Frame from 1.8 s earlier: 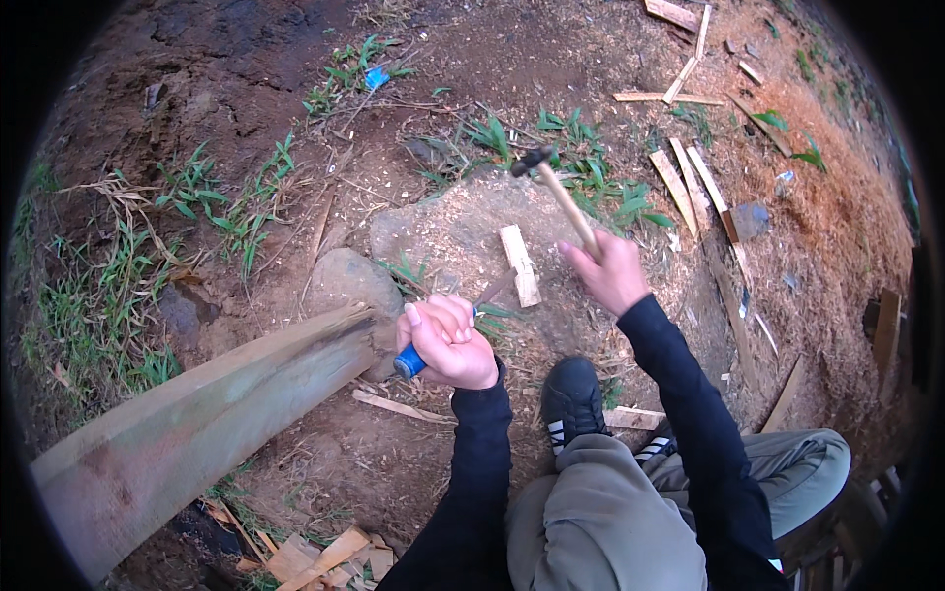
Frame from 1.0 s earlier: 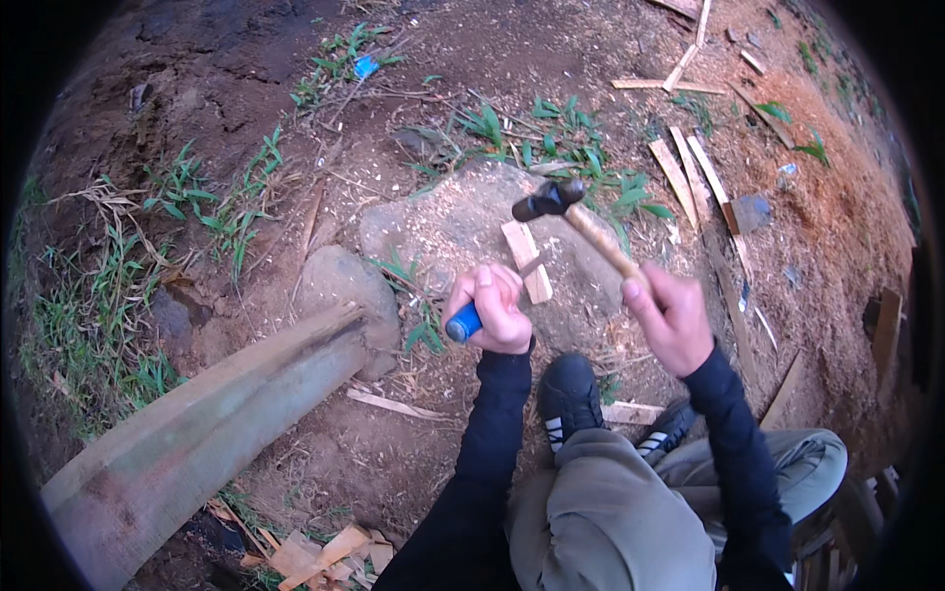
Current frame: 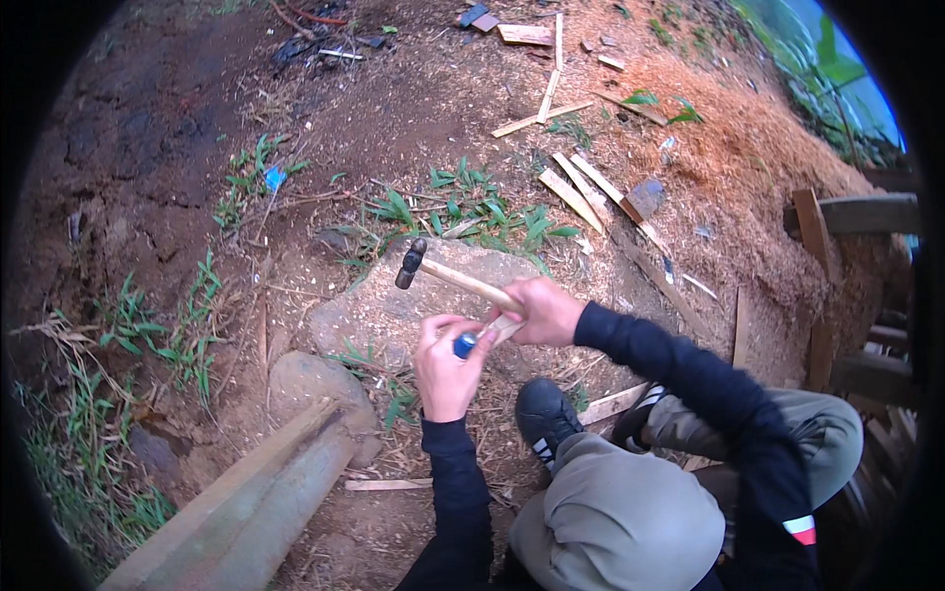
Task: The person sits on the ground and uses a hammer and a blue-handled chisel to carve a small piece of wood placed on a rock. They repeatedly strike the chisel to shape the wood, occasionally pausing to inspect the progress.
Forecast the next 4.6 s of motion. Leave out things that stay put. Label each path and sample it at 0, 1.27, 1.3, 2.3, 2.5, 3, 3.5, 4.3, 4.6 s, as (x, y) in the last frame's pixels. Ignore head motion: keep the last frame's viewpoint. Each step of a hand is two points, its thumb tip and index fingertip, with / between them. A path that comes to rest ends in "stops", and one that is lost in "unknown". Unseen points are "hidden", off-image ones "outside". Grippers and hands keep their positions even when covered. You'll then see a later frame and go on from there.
ball-peen hammer with wooden handle: (458, 279) (481, 279) (480, 282) (462, 283) (442, 297) (451, 297) (499, 252) (581, 286) (576, 276)
blue-handled chisel: (472, 340) (450, 350) (455, 351) (474, 343) (458, 337) (402, 413) (448, 418) (494, 444) (492, 431)
small pale wood block: (502, 328) (487, 338) (488, 340) (511, 362) stops
left hand: (494, 334)/(473, 325) (460, 339)/(444, 350) (465, 340)/(444, 343) (483, 347)/(465, 348) (475, 329)/(457, 341) (397, 368)/(413, 396) (433, 398)/(446, 406) (490, 428)/(499, 444) (481, 427)/(493, 444)
right hand: (513, 331)/(524, 316) (508, 344)/(519, 326) (508, 345)/(517, 327) (490, 348)/(508, 323) (483, 353)/(496, 327) (491, 357)/(504, 329) (532, 301)/(567, 288) (614, 307)/(634, 295) (614, 307)/(633, 300)

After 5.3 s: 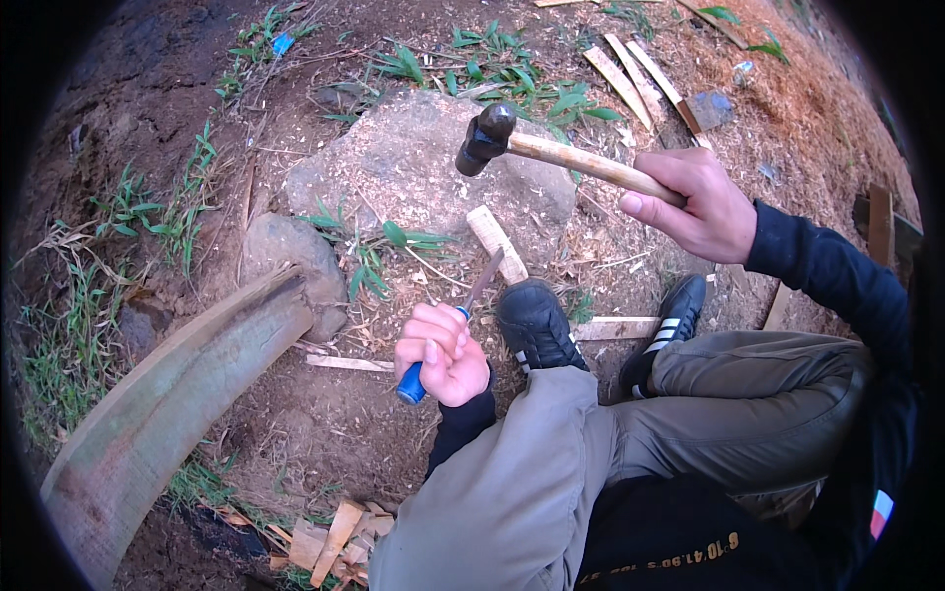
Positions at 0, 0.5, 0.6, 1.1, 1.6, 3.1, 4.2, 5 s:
ball-peen hammer with wooden handle: (569, 158) (470, 282) (438, 246) (432, 204) (438, 204) (506, 382) (543, 295) (377, 352)
blue-handled chisel: (446, 335) (422, 334) (426, 331) (436, 333) (443, 333) (497, 310) (498, 294) (447, 327)
left hand: (428, 345)/(442, 361) (404, 315)/(418, 325) (413, 316)/(424, 337) (438, 310)/(441, 334) (449, 325)/(452, 340) (522, 269)/(508, 291) (524, 254)/(513, 280) (458, 301)/(456, 305)
right hand: (624, 205)/(651, 203) (562, 288)/(584, 230) (527, 254)/(549, 204) (486, 231)/(491, 215) (488, 241)/(500, 219) (640, 392)/(711, 291) (644, 327)/(706, 272) (478, 361)/(541, 284)

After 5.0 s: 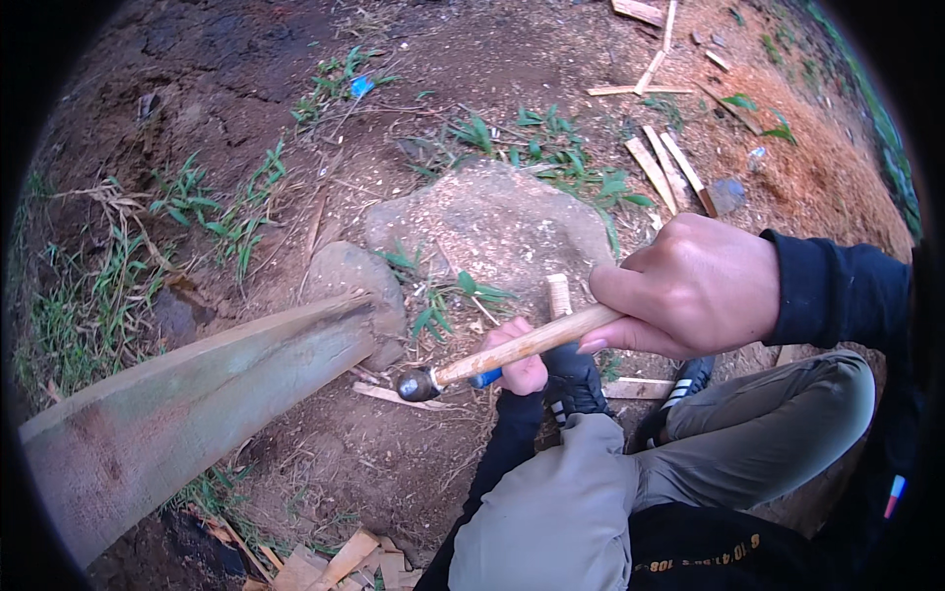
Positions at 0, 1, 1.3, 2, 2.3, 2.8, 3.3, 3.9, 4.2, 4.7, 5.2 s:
ball-peen hammer with wooden handle: (517, 349) (509, 335) (521, 168) (665, 304) (659, 313) (668, 309) (668, 313) (668, 313) (668, 312) (663, 309) (627, 263)
blue-handled chisel: (505, 368) (524, 360) (512, 344) (497, 327) (487, 335) (514, 366) (514, 363) (521, 366) (524, 366) (517, 354) (502, 341)
left hand: (519, 345)/(515, 350) (538, 339)/(530, 343) (532, 334)/(521, 344) (477, 325)/(476, 341) (445, 338)/(454, 350) (520, 383)/(513, 381) (513, 387)/(509, 384) (523, 395)/(517, 390) (527, 393)/(521, 389) (518, 376)/(511, 374) (523, 348)/(510, 352)
right hand: (601, 351)/(635, 307) (562, 327)/(593, 296) (604, 220)/(628, 234) (672, 345)/(668, 378) (668, 349)/(667, 380) (676, 349)/(673, 381) (676, 350)/(674, 383) (675, 350)/(672, 382) (676, 349)/(672, 382) (673, 351)/(674, 383) (675, 295)/(699, 299)

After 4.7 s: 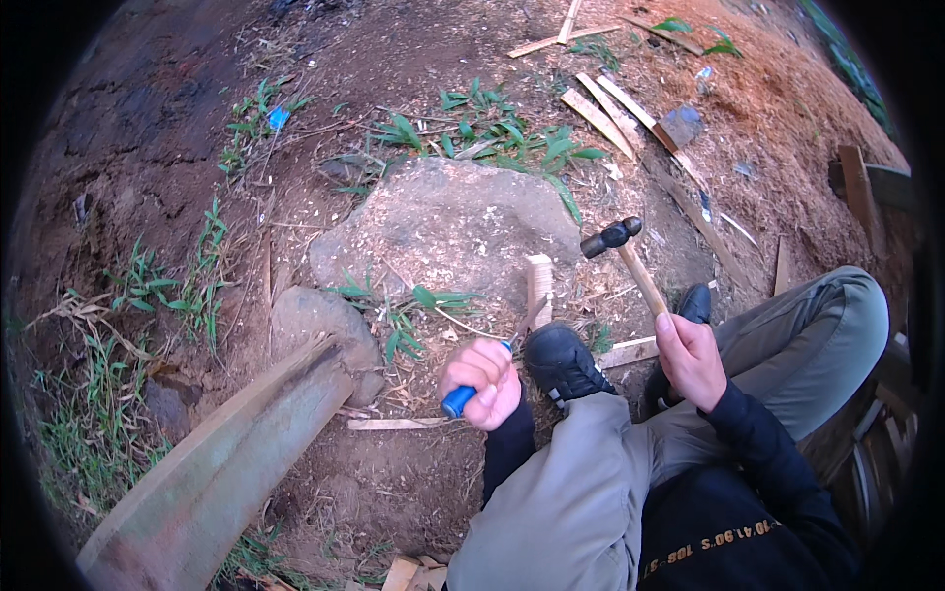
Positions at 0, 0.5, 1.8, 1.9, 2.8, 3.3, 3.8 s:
ball-peen hammer with wooden handle: (639, 275) (581, 245) (475, 211) (497, 199) (695, 302) (728, 380) (733, 473)
blue-handled chisel: (489, 366) (468, 359) (501, 315) (504, 311) (578, 372) (581, 371) (588, 375)
left hand: (494, 390)/(488, 388) (491, 362)/(479, 367) (526, 284)/(518, 312) (537, 280)/(524, 312) (622, 380)/(601, 394) (627, 383)/(610, 388) (623, 372)/(606, 375)
right hand: (659, 319)/(668, 350) (644, 273)/(675, 266) (505, 256)/(534, 240) (530, 235)/(563, 226) (723, 352)/(743, 368) (728, 415)/(747, 415) (721, 451)/(743, 427)

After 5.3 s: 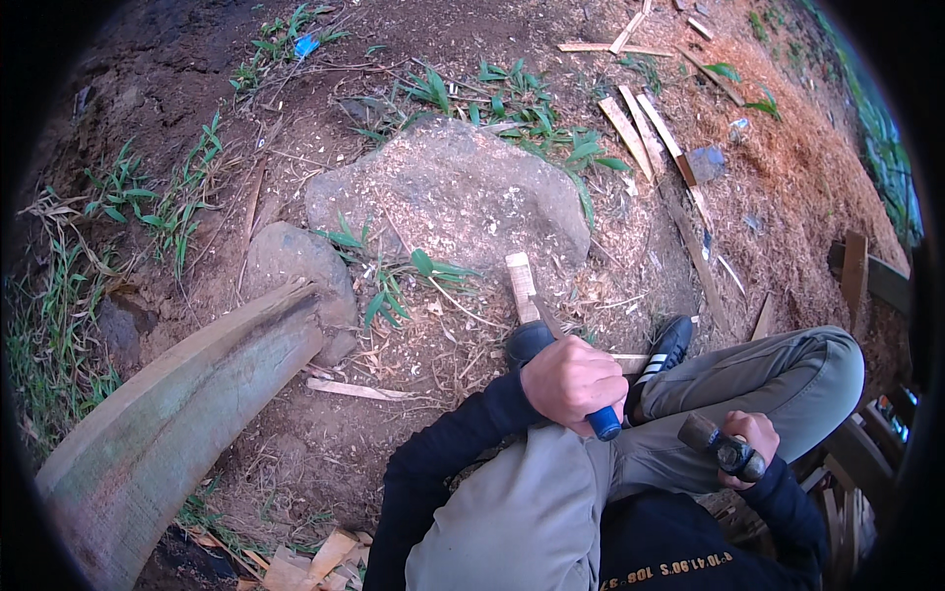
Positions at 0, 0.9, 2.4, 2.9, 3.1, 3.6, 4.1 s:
ball-peen hammer with wooden handle: (732, 452) (703, 446) (754, 396) (727, 250) (807, 283) (694, 251) (680, 259)
blue-handled chisel: (577, 377) (577, 377) (572, 311) (572, 268) (570, 275) (575, 271) (581, 266)
left hand: (619, 407)/(598, 398) (613, 391)/(590, 390) (609, 314)/(586, 319) (604, 276)/(579, 281) (607, 281)/(585, 283) (606, 278)/(581, 283) (608, 271)/(584, 279)
right hand: (719, 452)/(728, 438) (702, 466)/(718, 444) (742, 411)/(756, 388) (756, 305)/(772, 309) (749, 318)/(764, 309) (743, 292)/(757, 304) (755, 286)/(755, 298)

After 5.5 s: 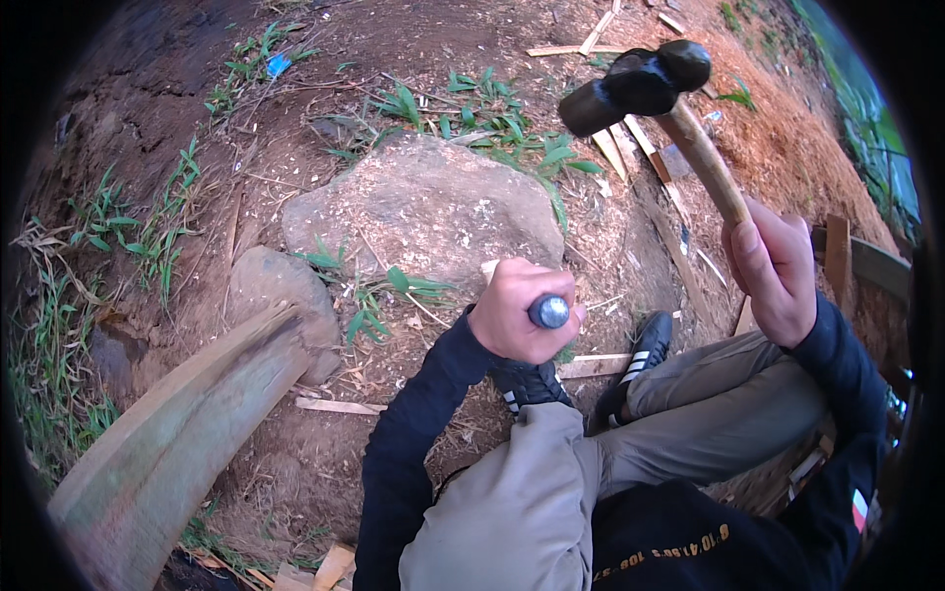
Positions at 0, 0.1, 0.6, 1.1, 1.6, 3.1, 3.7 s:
ball-peen hammer with wooden handle: (691, 145) (686, 175) (743, 349) (734, 361) (723, 378) (697, 466) (767, 520)
blue-handled chisel: (543, 310) (554, 341) (570, 390) (561, 385) (559, 377) (566, 375) (565, 362)
left hand: (575, 308)/(551, 317) (589, 339)/(568, 343) (606, 411)/(586, 403) (597, 415)/(583, 403) (598, 398)/(578, 393) (592, 375)/(572, 372) (591, 372)/(575, 370)
right hand: (732, 226)/(735, 252) (732, 257)/(742, 275) (733, 393)/(741, 382) (730, 397)/(738, 391) (718, 413)/(735, 406) (695, 466)/(717, 442) (694, 469)/(720, 448)

